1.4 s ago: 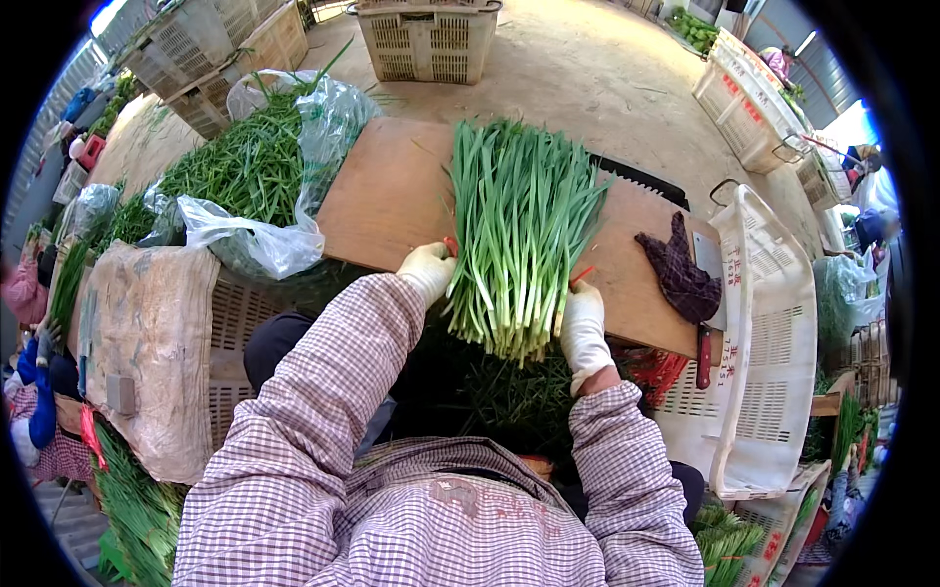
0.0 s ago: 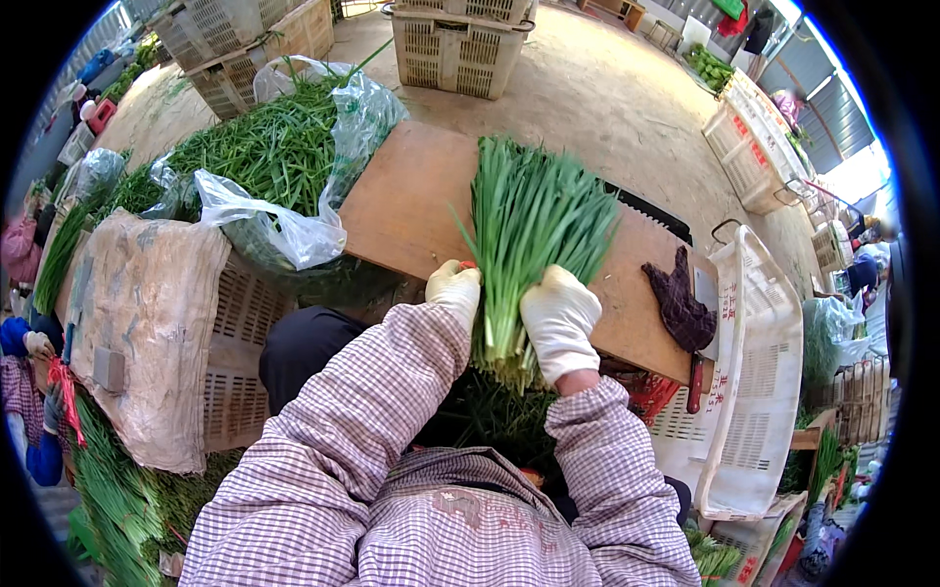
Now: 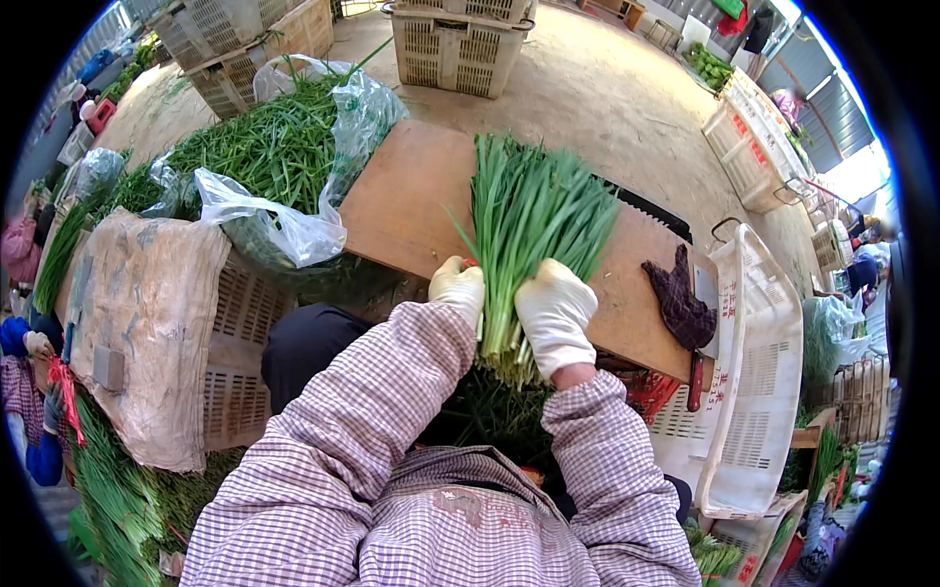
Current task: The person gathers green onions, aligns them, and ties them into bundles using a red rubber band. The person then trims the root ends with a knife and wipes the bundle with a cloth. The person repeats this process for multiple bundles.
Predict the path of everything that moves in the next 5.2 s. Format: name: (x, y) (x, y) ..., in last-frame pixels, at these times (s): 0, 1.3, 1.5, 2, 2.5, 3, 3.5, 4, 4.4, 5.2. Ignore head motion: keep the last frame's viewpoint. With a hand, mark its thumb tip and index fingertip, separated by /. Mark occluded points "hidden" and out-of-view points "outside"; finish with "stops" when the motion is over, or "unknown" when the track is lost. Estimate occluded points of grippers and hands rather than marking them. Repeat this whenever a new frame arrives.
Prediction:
large bunch of green onions: (526, 249) (545, 235) (544, 242) (535, 241) stops
red band: (470, 263) (509, 232) (500, 240) hidden hidden hidden (443, 258) stops
left hand: (475, 269)/(476, 272) (506, 245)/(498, 243) (496, 247)/(490, 246) (460, 253)/(452, 247) (464, 224)/(462, 220) (533, 274)/(532, 268) (534, 298)/(540, 290) (549, 308)/(559, 299) (548, 312)/(558, 289) (557, 307)/(565, 286)
right hand: (539, 279)/(542, 282) (563, 244)/(571, 253) (572, 256)/(578, 266) (633, 291)/(630, 302) (538, 289)/(598, 267) (571, 279)/(585, 287) (567, 286)/(599, 258) (564, 274)/(577, 284) (564, 272)/(572, 279) (585, 257)/(578, 269)

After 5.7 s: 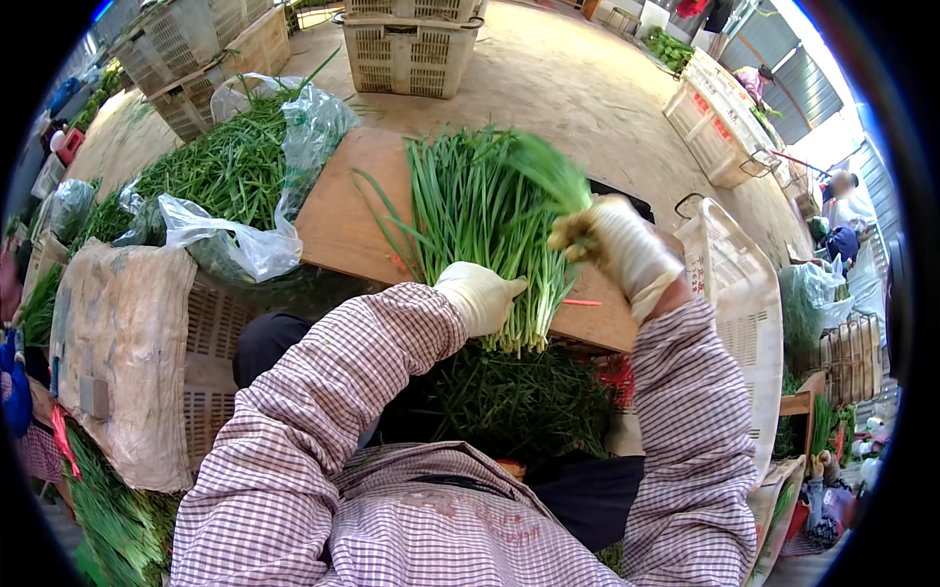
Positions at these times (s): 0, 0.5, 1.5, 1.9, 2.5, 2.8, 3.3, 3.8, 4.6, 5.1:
small bunch of green onions: (560, 182) (684, 161) (629, 239) stops
red band: (579, 302) (579, 302) (400, 264) (578, 295) (576, 302) (575, 299) (568, 278) (598, 268) (532, 244) (499, 246)
left hand: (506, 304)/(517, 284) (505, 303)/(515, 284) (400, 270)/(388, 246) (405, 266)/(395, 259) (403, 265)/(397, 261) (410, 264)/(405, 258) (418, 258)/(415, 266) (410, 271)/(410, 270) (475, 256)/(465, 260) (477, 255)/(470, 260)
right hand: (563, 227)/(561, 221) (668, 216)/(673, 207) (595, 311)/(598, 303) (591, 308)/(590, 316) (596, 308)/(593, 295) (584, 305)/(580, 303) (584, 288)/(576, 277) (583, 283)/(580, 273) (536, 251)/(532, 253) (502, 250)/(505, 255)

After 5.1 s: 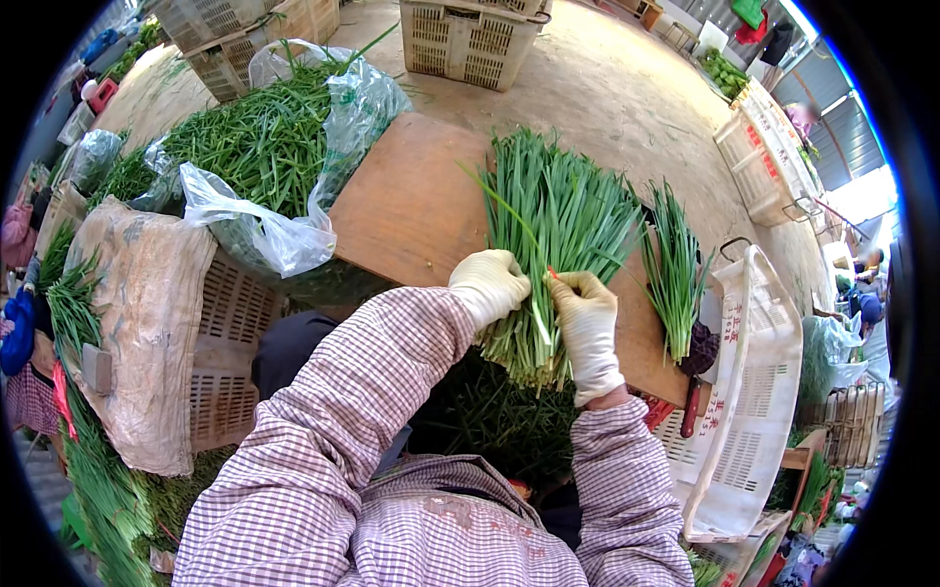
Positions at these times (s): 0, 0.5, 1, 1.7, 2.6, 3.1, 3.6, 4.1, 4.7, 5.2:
red band: (552, 274) (572, 266) (538, 272) (511, 283) (504, 284) (502, 285) (520, 279) (544, 276) (524, 282) (525, 286)
left hand: (525, 278)/(516, 280) (526, 277)/(512, 280) (529, 277)/(519, 279) (500, 274)/(498, 278) (498, 293)/(499, 277) (484, 288)/(478, 281) (513, 275)/(511, 275) (530, 287)/(525, 279) (518, 284)/(521, 282) (520, 282)/(520, 280)
right hand: (554, 277)/(554, 282) (569, 271)/(566, 276) (538, 277)/(538, 284) (515, 283)/(524, 285) (518, 283)/(527, 283) (517, 284)/(527, 285) (535, 288)/(541, 289) (543, 278)/(544, 287) (527, 284)/(538, 290) (527, 291)/(533, 288)

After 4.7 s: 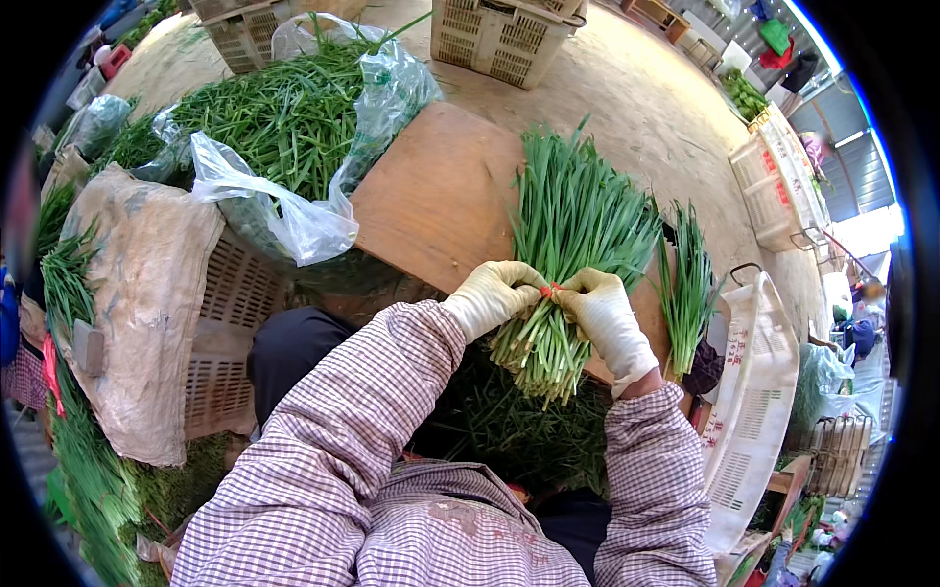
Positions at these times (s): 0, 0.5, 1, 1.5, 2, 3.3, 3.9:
large bunch of green onions: (573, 252) (571, 253) (570, 252) (569, 252) (572, 253) (584, 246) (579, 226)
left hand: (543, 292)/(546, 290) (546, 290)/(545, 288) (544, 295)/(545, 291) (543, 300)/(542, 290) (532, 288)/(523, 280) (573, 294)/(570, 295) (589, 294)/(584, 295)
right hand: (553, 293)/(562, 299) (552, 300)/(557, 297) (551, 296)/(557, 297) (550, 295)/(559, 293) (543, 282)/(546, 273) (538, 303)/(613, 304) (537, 313)/(597, 288)

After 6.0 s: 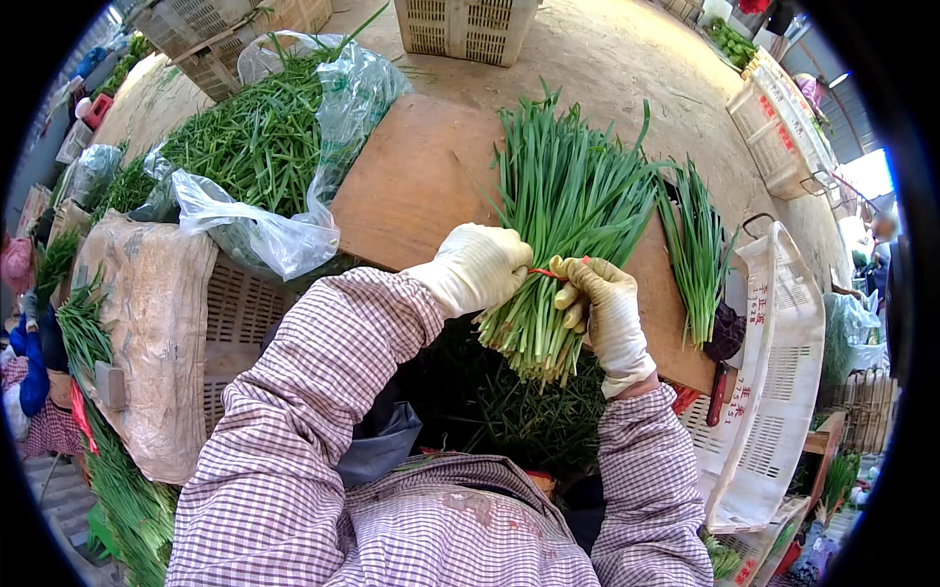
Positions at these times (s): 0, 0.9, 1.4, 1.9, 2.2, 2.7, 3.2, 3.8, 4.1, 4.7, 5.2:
large bunch of green onions: (561, 235) (559, 231) (564, 230) (565, 239) (562, 233) (557, 209) (562, 221) (569, 231) (565, 241) (542, 300) (689, 204)
red band: (542, 273) (540, 273) (562, 279) (543, 273) (547, 274) (538, 276) (598, 294) (578, 289) (567, 286) (539, 395) (652, 372)
left hand: (517, 271)/(515, 265) (515, 274)/(515, 267) (543, 278)/(539, 276) (525, 308)/(500, 318) (540, 290)/(518, 283) (621, 214)/(622, 257) (605, 280)/(608, 285) (576, 315)/(620, 279) (551, 239)/(553, 184) (538, 368)/(481, 312) (655, 343)/(630, 224)
right hand: (575, 260)/(559, 269) (576, 260)/(560, 268) (586, 257)/(567, 271) (595, 260)/(573, 270) (590, 259)/(567, 270) (584, 251)/(569, 268) (646, 267)/(627, 283) (602, 271)/(584, 287) (657, 288)/(621, 303) (597, 370)/(563, 367) (706, 334)/(690, 280)

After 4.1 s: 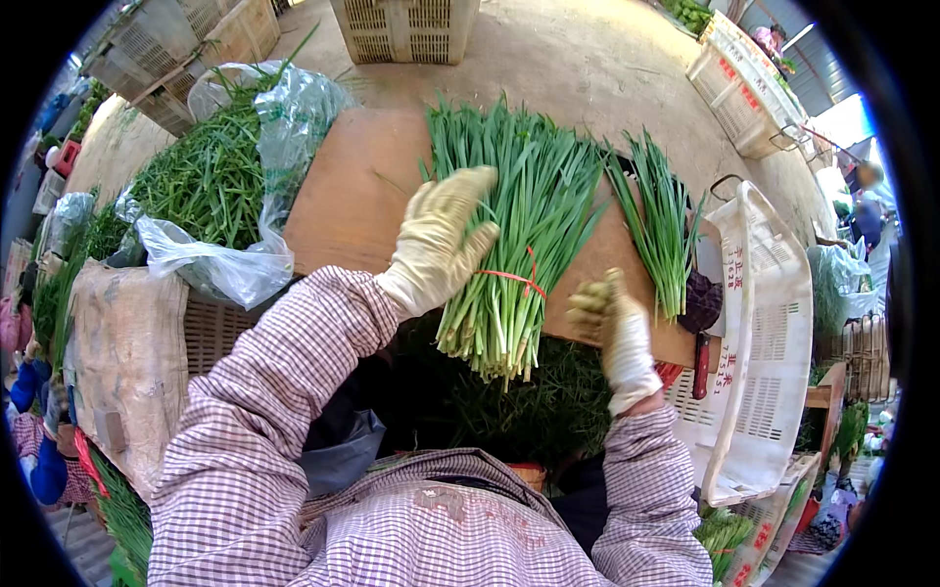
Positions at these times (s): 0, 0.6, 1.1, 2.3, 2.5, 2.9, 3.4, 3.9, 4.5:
large bunch of green onions: (510, 235) (495, 297) (608, 177) (467, 212) (480, 233) (477, 237) (474, 230) (477, 233) (493, 208)
red band: (517, 279) (504, 391) (598, 360) (596, 246) (574, 263) (555, 260) (546, 247) stops
left hand: (496, 234)/(490, 179) (499, 364)/(443, 314) (596, 330)/(562, 209) (460, 325)/(462, 317) (550, 279)/(557, 258) (514, 318)/(530, 211) (501, 284)/(532, 197) (504, 267)/(533, 187) (516, 262)/(559, 179)
right hand: (617, 269)/(584, 288) (562, 360)/(530, 360) (657, 313)/(637, 257) (510, 258)/(508, 188) (481, 322)/(474, 271) (662, 317)/(667, 298) (647, 231)/(648, 213) (531, 311)/(559, 304) (607, 279)/(590, 279)

